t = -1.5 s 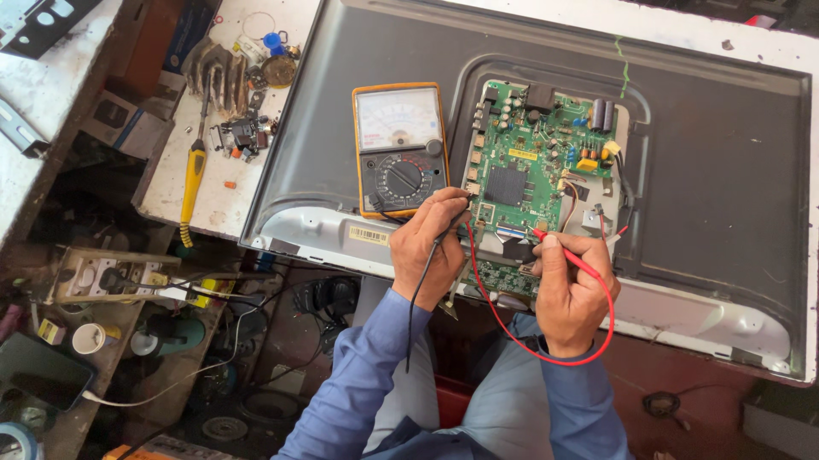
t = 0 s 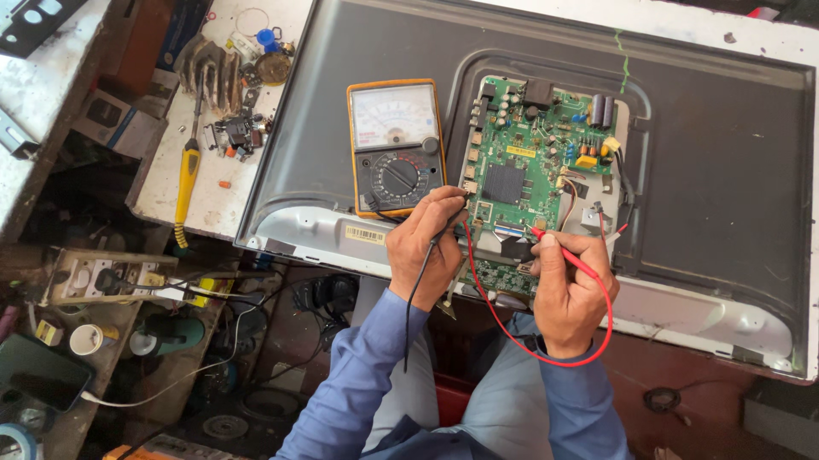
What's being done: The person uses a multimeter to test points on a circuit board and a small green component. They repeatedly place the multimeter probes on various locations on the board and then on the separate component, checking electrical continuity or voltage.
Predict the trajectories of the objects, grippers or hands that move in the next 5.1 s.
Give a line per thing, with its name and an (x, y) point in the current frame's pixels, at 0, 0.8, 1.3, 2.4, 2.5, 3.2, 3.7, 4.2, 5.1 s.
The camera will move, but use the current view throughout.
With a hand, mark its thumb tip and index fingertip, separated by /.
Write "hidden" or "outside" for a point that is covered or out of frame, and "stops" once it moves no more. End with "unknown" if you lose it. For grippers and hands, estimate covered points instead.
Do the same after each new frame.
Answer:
red multimeter probe: (558, 249) (560, 249) (561, 250) (569, 308) (570, 313) (563, 320) (566, 316) (571, 304) (573, 302)
right hand: (550, 237)/(552, 243) (553, 238)/(555, 242) (553, 238)/(555, 242) (565, 301)/(560, 289) (566, 306)/(561, 294) (551, 301)/(566, 306) (555, 295)/(567, 299) (561, 289)/(566, 294) (561, 286)/(565, 290)

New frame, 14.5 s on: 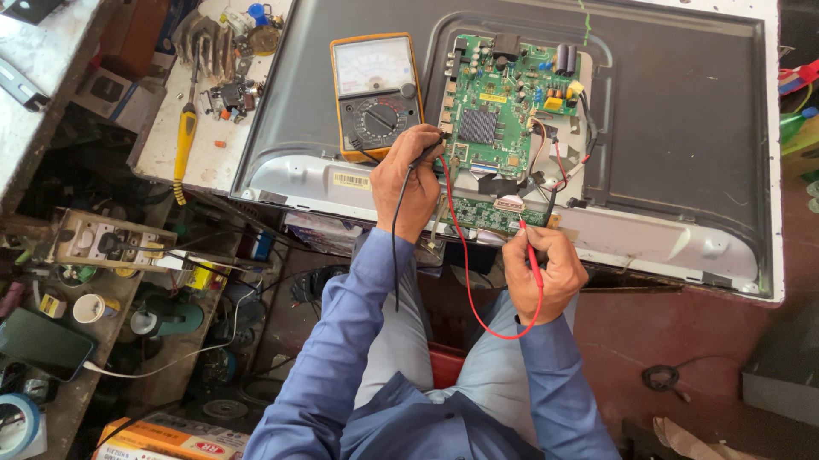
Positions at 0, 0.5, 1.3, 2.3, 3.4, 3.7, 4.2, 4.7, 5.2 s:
red multimeter probe: (530, 249) (531, 251) (524, 246) (529, 251) (542, 260) (538, 257) (541, 252) (536, 209) (535, 192)
black multimeter probe: (426, 151) (427, 152) (417, 152) (428, 153) (432, 166) (426, 166) (427, 163) (425, 168) (424, 176)
right hand: (521, 231)/(532, 233) (520, 232)/(532, 235) (513, 226)/(524, 232) (520, 231)/(532, 232) (531, 239)/(542, 242) (530, 238)/(540, 240) (533, 238)/(543, 234) (529, 209)/(531, 197) (526, 186)/(526, 180)

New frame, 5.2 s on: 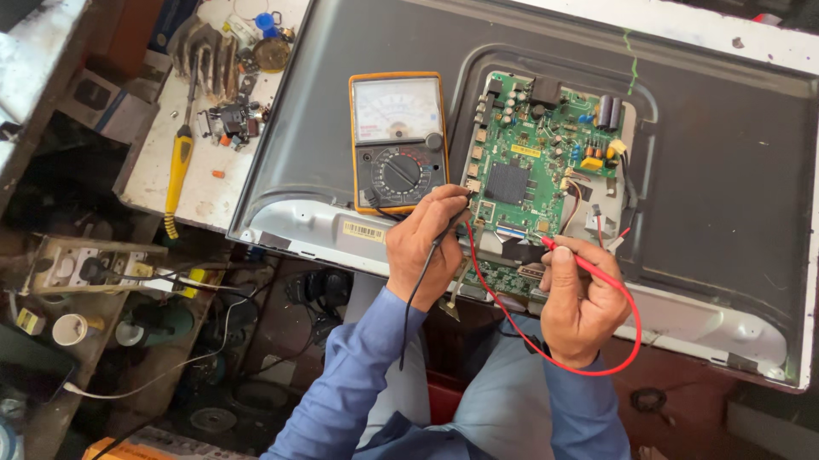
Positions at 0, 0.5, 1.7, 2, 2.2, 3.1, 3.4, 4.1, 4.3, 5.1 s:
red multimeter probe: (572, 257) (552, 247) (561, 204) (509, 203) (506, 198) (503, 170) (501, 187) (498, 197) (500, 196) (505, 193)
black multimeter probe: (450, 226) (452, 227) (450, 230) (451, 225) (450, 227) (442, 195) (449, 200) (444, 212) stops
left hand: (455, 214)/(460, 200) (451, 216)/(461, 198) (451, 216)/(461, 200) (451, 215)/(460, 200) (454, 214)/(460, 201) (438, 197)/(445, 179) (450, 206)/(454, 188) (451, 199)/(452, 188) stops
right hand: (563, 249)/(562, 241) (540, 242)/(539, 226) (533, 221)/(525, 192) (496, 225)/(498, 168) (493, 231)/(500, 164) (493, 188)/(492, 134) (494, 212)/(491, 154) (491, 218)/(493, 161) stops

